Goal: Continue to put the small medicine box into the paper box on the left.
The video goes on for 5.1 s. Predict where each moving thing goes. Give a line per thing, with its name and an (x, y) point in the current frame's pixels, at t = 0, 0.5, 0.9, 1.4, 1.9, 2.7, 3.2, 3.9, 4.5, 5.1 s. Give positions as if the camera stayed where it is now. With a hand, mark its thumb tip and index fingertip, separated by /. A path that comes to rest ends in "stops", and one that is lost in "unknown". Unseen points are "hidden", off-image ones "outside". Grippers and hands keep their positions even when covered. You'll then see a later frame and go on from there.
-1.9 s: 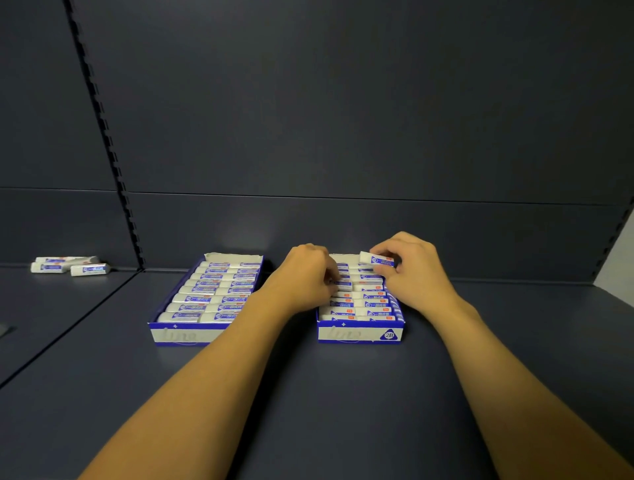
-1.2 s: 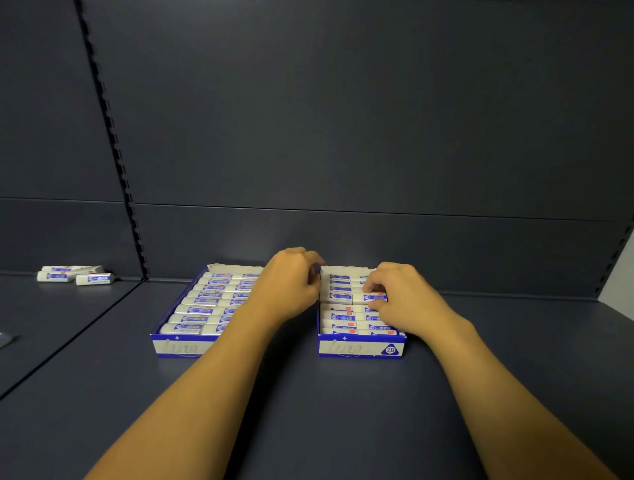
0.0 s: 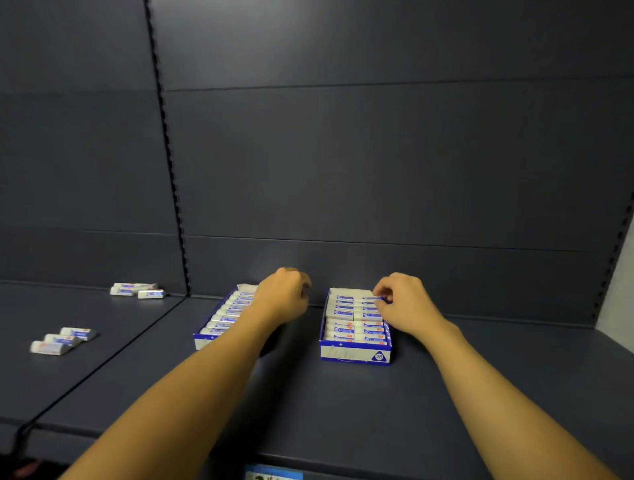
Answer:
small white and blue medicine box: (78, 334) (78, 334) (78, 334) (78, 334) (78, 334) (79, 331) (69, 315) (21, 276) (51, 283) (109, 314)
small white and blue medicine box: (61, 340) (61, 340) (61, 340) (61, 340) (61, 340) (61, 340) (61, 340) (55, 339) (105, 293) (172, 338)
small white and blue medicine box: (49, 347) (49, 347) (49, 347) (49, 347) (49, 347) (49, 347) (49, 347) (43, 362) stops
left hand: (301, 291)/(309, 284) (227, 299)/(230, 295) (100, 320)/(112, 307) outside outside (73, 327)/(85, 320) (62, 320)/(72, 309) (15, 285)/(22, 275) (47, 290)/(60, 282) (97, 318)/(118, 311)
right hand: (374, 301)/(375, 295) (332, 305)/(327, 295) (234, 314)/(229, 297) (110, 336)/(113, 317) (96, 333)/(97, 316) (132, 302)/(127, 297) (64, 337)/(71, 328) (42, 355)/(56, 337) (96, 298)/(99, 296) (160, 350)/(166, 339)

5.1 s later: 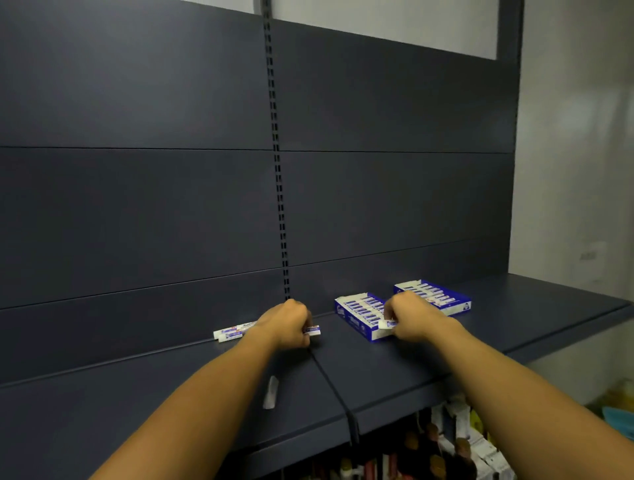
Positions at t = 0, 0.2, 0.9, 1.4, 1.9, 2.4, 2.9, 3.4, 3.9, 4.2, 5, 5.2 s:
small white and blue medicine box: (312, 331) (336, 332) (429, 346) (447, 310) (433, 290) (427, 294) (425, 299) (424, 299) (421, 301) (421, 301) hidden hidden
small white and blue medicine box: (387, 324) (414, 331) (520, 347) (530, 323) (484, 292) (445, 286) (437, 287) (438, 291) (437, 295) (441, 296) hidden hidden
left hand: (303, 338)/(306, 331) (328, 338)/(330, 330) (426, 351)/(421, 341) (445, 315)/(443, 303) (435, 293)/(431, 283) (430, 294)/(425, 287) (429, 296)/(422, 291) (427, 296)/(421, 291) (417, 294)/(411, 290) (405, 297)/(399, 294) (345, 349)/(338, 341) (317, 369)/(307, 358)
right hand: (399, 328)/(390, 323) (425, 333)/(416, 331) (535, 357)/(525, 346) (540, 329)/(532, 321) (490, 295)/(485, 291) (448, 288)/(440, 283) (442, 288)/(432, 283) (441, 291)/(432, 286) (441, 293)/(433, 291) (448, 289)/(439, 290) (411, 303)/(400, 304) (391, 321)/(379, 323)

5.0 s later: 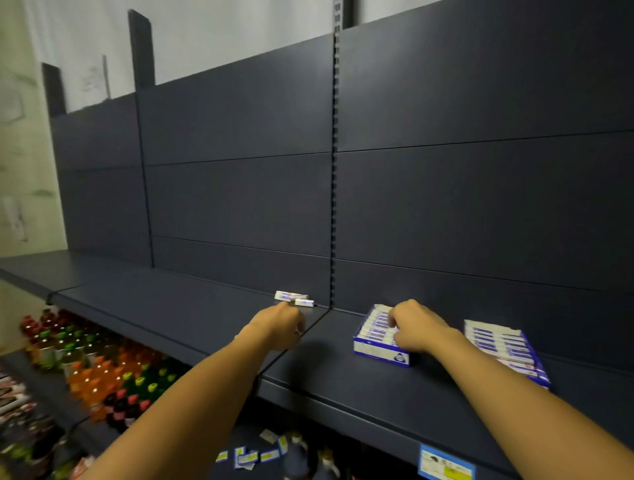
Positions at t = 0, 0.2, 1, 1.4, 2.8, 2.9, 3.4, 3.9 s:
left hand: (293, 334)/(302, 328) (259, 333)/(269, 325) (210, 326)/(218, 324) (228, 306)/(235, 305) (279, 296)/(287, 293) (279, 296)/(286, 293) (272, 295)/(280, 291) (271, 294)/(277, 291)
right hand: (405, 334)/(397, 330) (360, 337)/(353, 334) (291, 333)/(287, 334) (291, 307)/(292, 309) (306, 300)/(305, 295) (308, 300)/(306, 295) (300, 304)/(303, 298) (299, 311)/(300, 303)

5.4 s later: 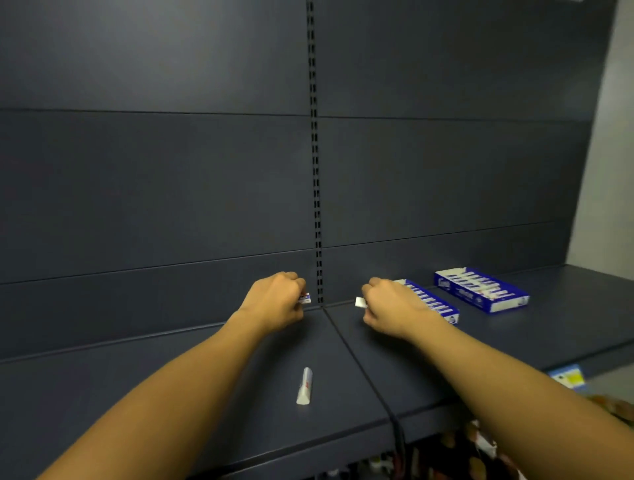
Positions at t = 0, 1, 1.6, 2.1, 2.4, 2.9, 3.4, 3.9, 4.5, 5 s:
small white and blue medicine box: (305, 299) hidden (528, 308) (494, 286) (485, 280) (485, 264) (491, 271) (492, 281) (491, 288) (491, 288)
small white and blue medicine box: (362, 302) (572, 330) (629, 326) (576, 299) (539, 280) (524, 262) (501, 269) (498, 275) (499, 281) (497, 287)
left hand: (298, 304)/(297, 294) (460, 321)/(452, 301) (516, 313)/(510, 296) (488, 289)/(484, 277) (479, 283)/(476, 273) (483, 270)/(479, 261) (482, 277)/(479, 266) (482, 285)/(480, 277) (481, 290)/(479, 282) (481, 289)/(478, 282)
right hand: (367, 306)/(370, 299) (579, 337)/(570, 320) outside/(618, 316) (576, 302)/(560, 284) (538, 283)/(528, 273) (522, 267)/(513, 260) (500, 274)/(490, 266) (496, 279)/(487, 270) (497, 284)/(486, 275) (496, 289)/(486, 281)

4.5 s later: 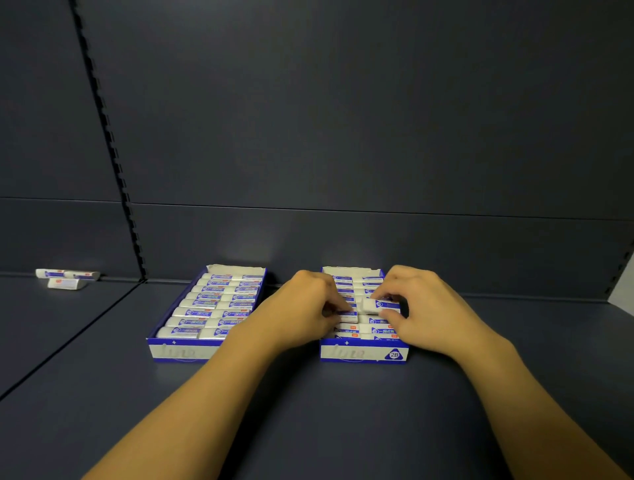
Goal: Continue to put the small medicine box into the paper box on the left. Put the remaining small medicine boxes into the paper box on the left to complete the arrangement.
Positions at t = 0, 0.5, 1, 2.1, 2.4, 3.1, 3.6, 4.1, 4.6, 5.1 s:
small white and blue medicine box: (381, 306) (378, 315) (373, 318) hidden hidden hidden hidden hidden hidden hidden
left hand: (341, 313)/(352, 299) (342, 313)/(351, 299) (342, 314)/(351, 301) (145, 305)/(151, 301) outside/(4, 343) outside outside outside (42, 274)/(57, 263) (39, 271)/(50, 266)
right hand: (378, 310)/(370, 291) (376, 317)/(368, 300) (375, 317)/(369, 305) (315, 314)/(310, 308) (225, 321)/(225, 320) outside (23, 349)/(33, 341) (96, 272)/(95, 270) (119, 271)/(111, 273) (94, 269)/(89, 269)

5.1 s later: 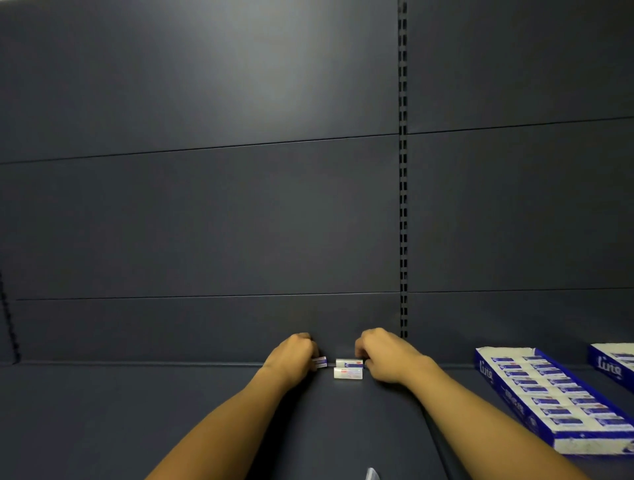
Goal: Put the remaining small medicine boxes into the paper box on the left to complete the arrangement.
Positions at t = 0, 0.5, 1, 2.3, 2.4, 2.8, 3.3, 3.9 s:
small white and blue medicine box: (318, 362) (308, 369) (291, 355) (434, 369) (451, 375) (540, 405) outside outside
small white and blue medicine box: (350, 363) (347, 364) (346, 363) (540, 390) (571, 408) outside outside outside
left hand: (312, 361)/(312, 355) (299, 374)/(303, 364) (285, 358)/(287, 351) (419, 374)/(425, 369) (436, 379)/(441, 376) (533, 415)/(530, 402) outside outside
right hand: (376, 357)/(364, 357) (358, 363)/(352, 359) (357, 365)/(351, 361) (546, 405)/(549, 386) (582, 421)/(583, 400) outside outside outside

